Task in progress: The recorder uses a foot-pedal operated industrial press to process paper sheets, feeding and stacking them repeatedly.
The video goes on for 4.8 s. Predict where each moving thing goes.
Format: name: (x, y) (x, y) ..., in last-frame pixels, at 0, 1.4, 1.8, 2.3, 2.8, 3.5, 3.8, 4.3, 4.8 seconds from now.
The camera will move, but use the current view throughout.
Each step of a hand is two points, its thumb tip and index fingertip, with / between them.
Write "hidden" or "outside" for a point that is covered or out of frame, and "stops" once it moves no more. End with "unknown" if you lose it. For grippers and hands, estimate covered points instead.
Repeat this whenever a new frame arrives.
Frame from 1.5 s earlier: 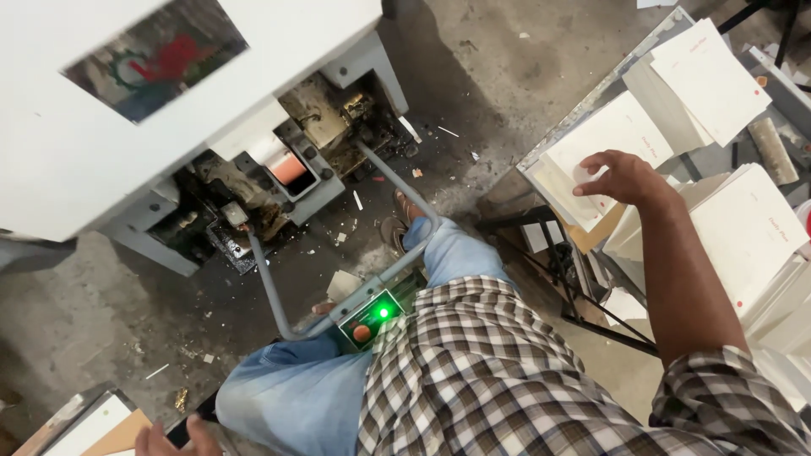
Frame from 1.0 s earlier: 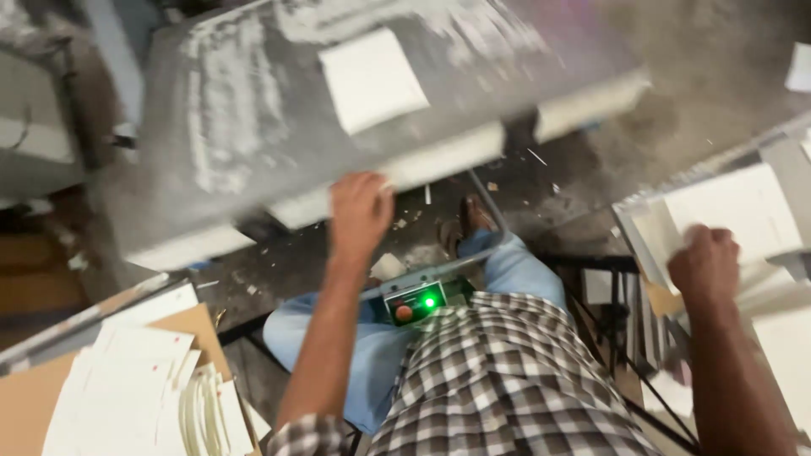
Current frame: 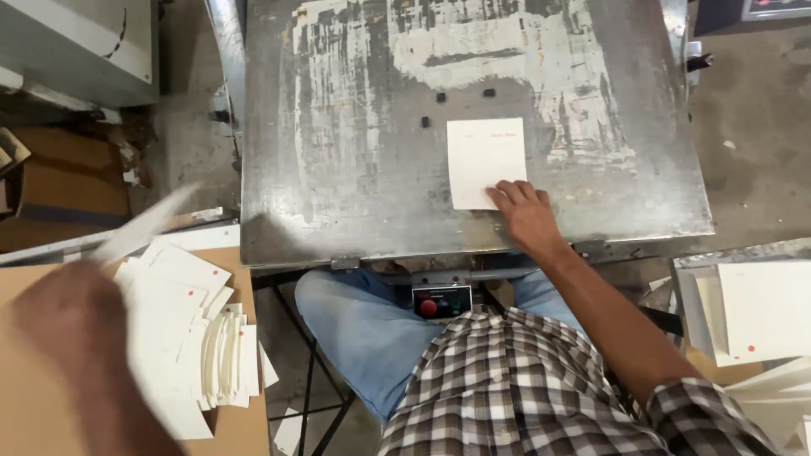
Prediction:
white printed paper sheet: (142, 228) (143, 412) (143, 412) (143, 412) (143, 412) (143, 412) (143, 412) (143, 412) hidden
white printed paper sheet: (487, 162) (459, 156) (477, 49) (477, 49) (477, 49) (477, 49) (458, 148) (386, 175) hidden
white printed paper sheet: (773, 310) (773, 310) (773, 310) (780, 295) (781, 304) (788, 300) outside (544, 152) (460, 157)
left hand: (103, 288)/(111, 286) (278, 375)/(267, 362) (293, 330)/(287, 320) (313, 316)/(314, 305) (315, 318)/(317, 307) (442, 193)/(446, 180) (460, 200)/(459, 180) (337, 181)/(338, 187) unknown
right hand: (511, 215)/(492, 190) (455, 200)/(465, 159) (501, 153)/(515, 118) (685, 301)/(734, 286) (707, 320)/(734, 304) (768, 326)/(764, 315) outside (572, 214)/(560, 190) (485, 203)/(470, 184)

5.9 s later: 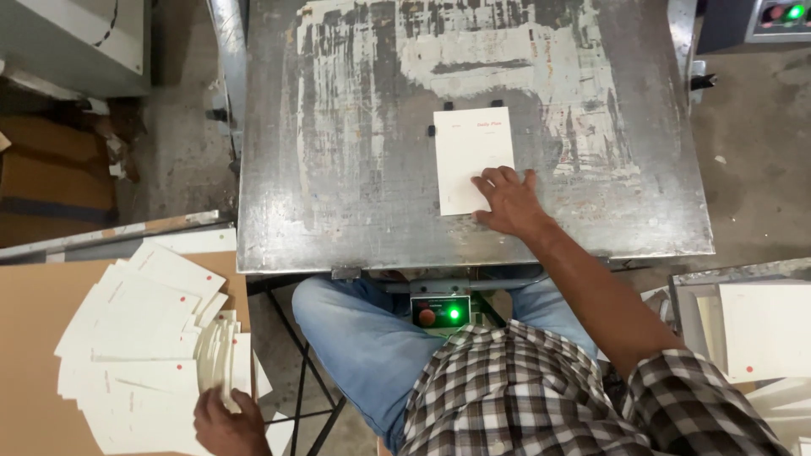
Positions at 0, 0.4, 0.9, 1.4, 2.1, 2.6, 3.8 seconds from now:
white printed paper sheet: (474, 160) (488, 101) hidden hidden hidden (472, 160) (183, 394)
white printed paper sheet: (770, 332) (770, 332) (770, 332) (776, 310) (795, 320) outside (475, 151)
left hand: (232, 390)/(218, 391) (305, 330)/(294, 319) (358, 307)/(358, 296) (365, 310)/(366, 298) (443, 244)/(450, 231) (462, 213)/(467, 196) (231, 391)/(237, 396)
right hand: (478, 218)/(479, 180) (482, 148)/(497, 109) (686, 292)/(710, 283) (707, 328)/(731, 315) (734, 342)/(748, 327) outside (499, 203)/(481, 181)

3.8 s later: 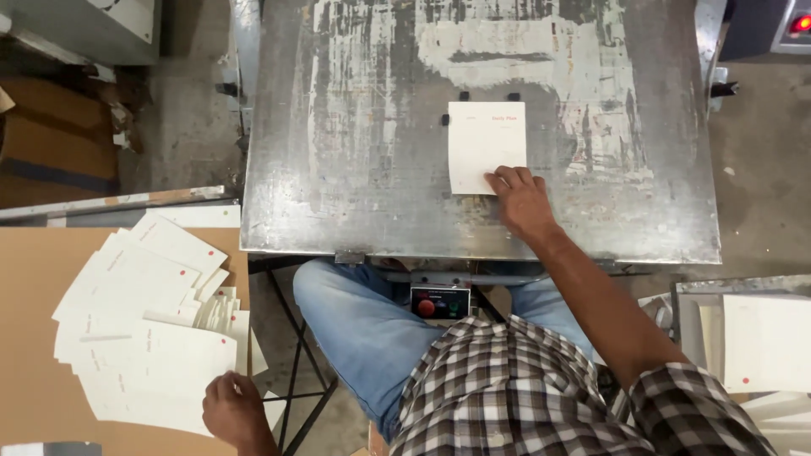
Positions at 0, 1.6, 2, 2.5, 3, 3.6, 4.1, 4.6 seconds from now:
white printed paper sheet: (181, 376) (130, 384) (130, 384) (130, 384) (130, 384) (130, 384) (130, 384) hidden
white printed paper sheet: (487, 147) hidden hidden hidden (493, 32) (469, 147) (259, 172) (130, 373)
white printed paper sheet: (770, 343) (770, 343) (770, 343) (791, 313) (778, 318) outside (506, 174) (467, 144)
left hand: (229, 375)/(234, 381) (299, 317)/(291, 306) (309, 313)/(304, 305) (337, 281)/(335, 271) (404, 249)/(411, 233) (459, 202)/(464, 196) (204, 204)/(207, 207) (157, 404)/(161, 405)

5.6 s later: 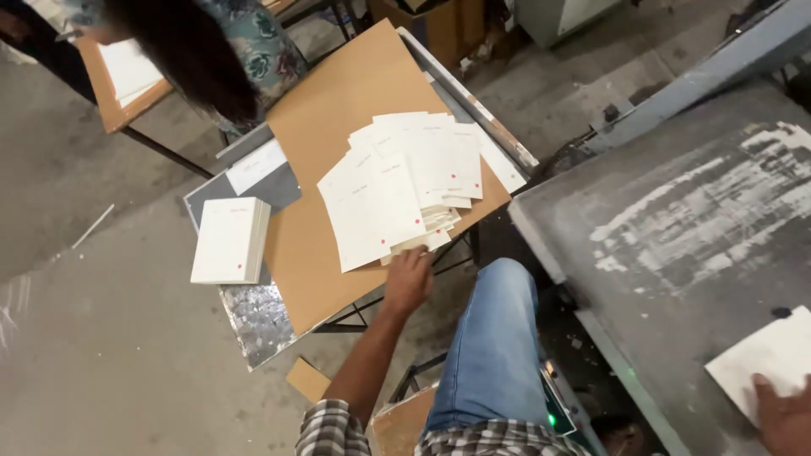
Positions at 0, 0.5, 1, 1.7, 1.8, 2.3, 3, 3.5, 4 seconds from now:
white printed paper sheet: (767, 365) hidden hidden hidden hidden outside (694, 211) (388, 187) (374, 201)
white printed paper sheet: outside outside outside outside outside outside outside (805, 356) (797, 345)
left hand: (427, 270)/(429, 253) (464, 277)/(472, 258) unknown
right hand: (748, 375)/(803, 386) (791, 363)/outside outside outside outside outside outside/(787, 453) (730, 402)/(737, 370) (728, 393)/(735, 364)

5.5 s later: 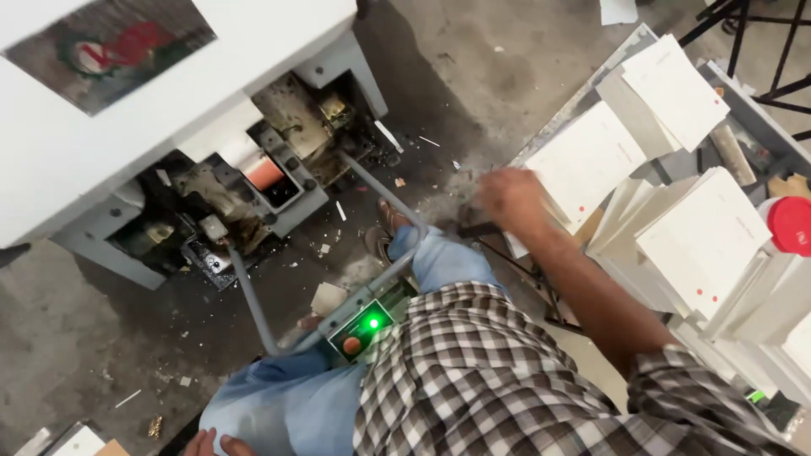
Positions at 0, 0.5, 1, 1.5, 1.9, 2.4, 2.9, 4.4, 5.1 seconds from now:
white printed paper sheet: hidden hidden (241, 11) (324, 176) (293, 189) outside outside hidden hidden
white printed paper sheet: (585, 162) (645, 187) (633, 188) (652, 190) (548, 79) (330, 178) (310, 176) hidden hidden
right hand: (479, 195)/(483, 182) (589, 223)/(610, 200) (591, 223)/(603, 203) (650, 215)/(645, 207) (574, 154)/(571, 158) (384, 212)/(357, 198) (367, 200)/(343, 190) (556, 217)/(576, 201) (588, 240)/(604, 212)

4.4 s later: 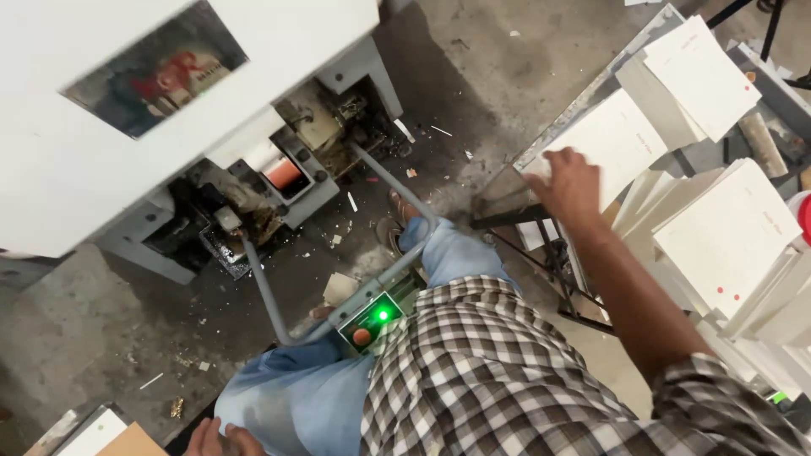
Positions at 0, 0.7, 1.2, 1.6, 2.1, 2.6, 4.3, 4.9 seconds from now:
white printed paper sheet: hidden hidden (163, 57) (276, 180) (176, 270) hidden hidden hidden
white printed paper sheet: (606, 146) (597, 149) (612, 142) (639, 108) (349, 162) (282, 171) hidden hidden
white printed paper sheet: hidden hidden hidden (600, 156) (600, 156) (600, 156) (600, 156) (600, 137)
left hand: (223, 426)/(212, 425) (241, 406)/(232, 399) (274, 274)/(269, 260) (319, 223)/(305, 207) (135, 324)/(130, 323) unknown
right hand: (522, 179)/(540, 158) (561, 195)/(574, 165) (582, 186)/(586, 164) (638, 139)/(632, 139) (406, 183)/(377, 171) (338, 200)/(308, 191) (404, 157)/(406, 144) (556, 189)/(576, 154)

